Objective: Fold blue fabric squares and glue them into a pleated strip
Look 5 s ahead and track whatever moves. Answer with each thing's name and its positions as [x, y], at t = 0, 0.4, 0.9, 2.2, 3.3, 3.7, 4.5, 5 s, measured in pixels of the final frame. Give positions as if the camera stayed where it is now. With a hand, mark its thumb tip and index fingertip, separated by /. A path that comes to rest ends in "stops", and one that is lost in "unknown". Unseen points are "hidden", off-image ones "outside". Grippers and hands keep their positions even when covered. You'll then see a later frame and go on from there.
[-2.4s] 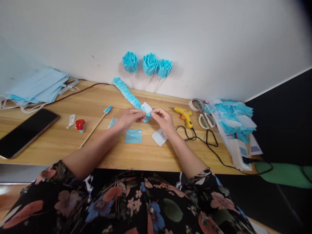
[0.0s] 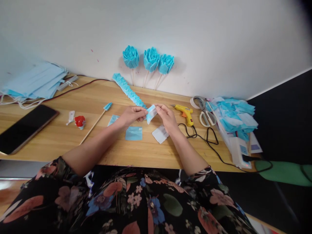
right hand: [155, 107]/[152, 107] [153, 111]/[152, 111] [154, 114]/[150, 115] [151, 111]/[149, 114] [148, 116]/[150, 119] [151, 113]/[151, 115] [150, 113]/[149, 116] [154, 107]/[152, 106]

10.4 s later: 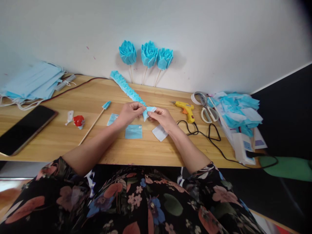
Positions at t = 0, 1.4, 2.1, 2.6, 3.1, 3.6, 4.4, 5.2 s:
folded blue and white fabric square: [148, 112] [151, 111] [149, 111] [150, 111] [149, 110] [148, 107] [147, 107] [143, 101]
yellow hot glue gun: [186, 108] [186, 108] [186, 108] [186, 108] [186, 108] [186, 108] [198, 90] [183, 97]
left hand: [146, 108]/[143, 112] [149, 108]/[146, 112] [151, 108]/[146, 114] [150, 111]/[145, 114] [150, 111]/[145, 114] [149, 107]/[142, 112] [149, 107]/[141, 111] [144, 103]/[136, 109]
right hand: [147, 112]/[148, 114] [151, 113]/[154, 115] [150, 113]/[154, 115] [152, 109]/[155, 113] [156, 104]/[155, 108] [197, 94]/[193, 97] [190, 104]/[193, 97] [176, 103]/[170, 102]

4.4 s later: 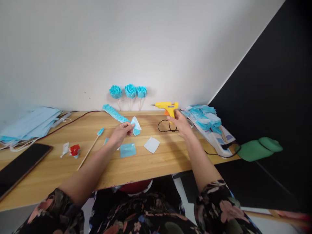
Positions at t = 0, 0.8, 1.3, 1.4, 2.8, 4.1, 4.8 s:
folded blue and white fabric square: [136, 125] [132, 121] [131, 122] [132, 122] [142, 129] stops
yellow hot glue gun: [168, 107] [160, 113] [155, 118] [155, 118] [135, 115] stops
thin translucent glue stick: hidden hidden hidden hidden hidden [232, 129] [185, 132]
left hand: [136, 124]/[131, 130] [132, 121]/[127, 128] [132, 122]/[128, 129] [132, 123]/[128, 128] [142, 131]/[138, 133] stops
right hand: [166, 117]/[167, 113] [156, 118]/[152, 118] [155, 122]/[153, 129] [154, 122]/[153, 130] [136, 117]/[136, 127] [215, 124]/[212, 124] [197, 130]/[197, 130]

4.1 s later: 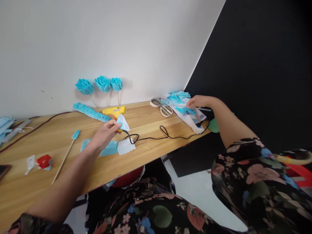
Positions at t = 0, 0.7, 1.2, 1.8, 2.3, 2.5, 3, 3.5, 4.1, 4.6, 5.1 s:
folded blue and white fabric square: [122, 123] [122, 123] [122, 123] [121, 123] [122, 124] [123, 126] [128, 131] [129, 133] [119, 120] stops
yellow hot glue gun: [115, 112] [115, 112] [115, 112] [115, 112] [113, 107] [116, 108] [118, 111] [120, 113] [104, 109] stops
long translucent glue stick: hidden hidden hidden [176, 106] [155, 111] [151, 112] [151, 112] [152, 118] [140, 103] stops
thin translucent glue stick: [200, 108] [163, 118] stops
left hand: [122, 124]/[119, 128] [122, 125]/[118, 128] [122, 124]/[118, 129] [122, 124]/[117, 129] [121, 125]/[116, 129] [122, 127]/[117, 131] [127, 131]/[122, 134] [127, 132]/[123, 136] [119, 121]/[115, 125] stops
right hand: [189, 107]/[187, 108] [176, 114]/[177, 115] [186, 108]/[187, 107] [181, 108]/[177, 106] [157, 113]/[153, 112] [155, 115]/[149, 113] [155, 113]/[151, 109] [148, 116]/[147, 120] [165, 115]/[161, 114] [171, 109]/[173, 107] [177, 108]/[177, 107]

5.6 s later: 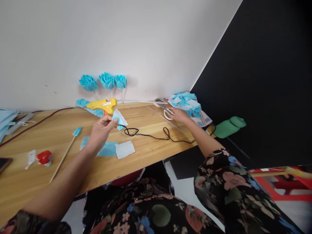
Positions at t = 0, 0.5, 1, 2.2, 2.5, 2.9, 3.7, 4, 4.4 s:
folded blue and white fabric square: [119, 118] [120, 119] [120, 120] [121, 122] [126, 126] [120, 120] [110, 114] stops
yellow hot glue gun: [105, 105] [105, 106] [106, 106] [107, 108] [116, 109] [128, 100] [136, 111] [134, 112] [134, 112]
long translucent glue stick: [142, 101] [142, 103] [143, 103] [142, 105] [148, 113] [149, 110] [157, 107] stops
thin translucent glue stick: [167, 121] [167, 121] [177, 118] hidden hidden hidden hidden hidden hidden
left hand: [119, 120]/[115, 124] [120, 120]/[115, 124] [120, 120]/[116, 124] [122, 122]/[117, 127] [126, 126]/[121, 130] [119, 121]/[116, 126] [110, 114]/[108, 121] stops
right hand: [169, 116]/[169, 109] [166, 111]/[165, 108] [176, 119]/[175, 120] [141, 115]/[138, 113] [122, 115]/[123, 120] [126, 103]/[121, 104] [138, 110]/[135, 120] [135, 112]/[133, 122] [133, 114]/[134, 123]

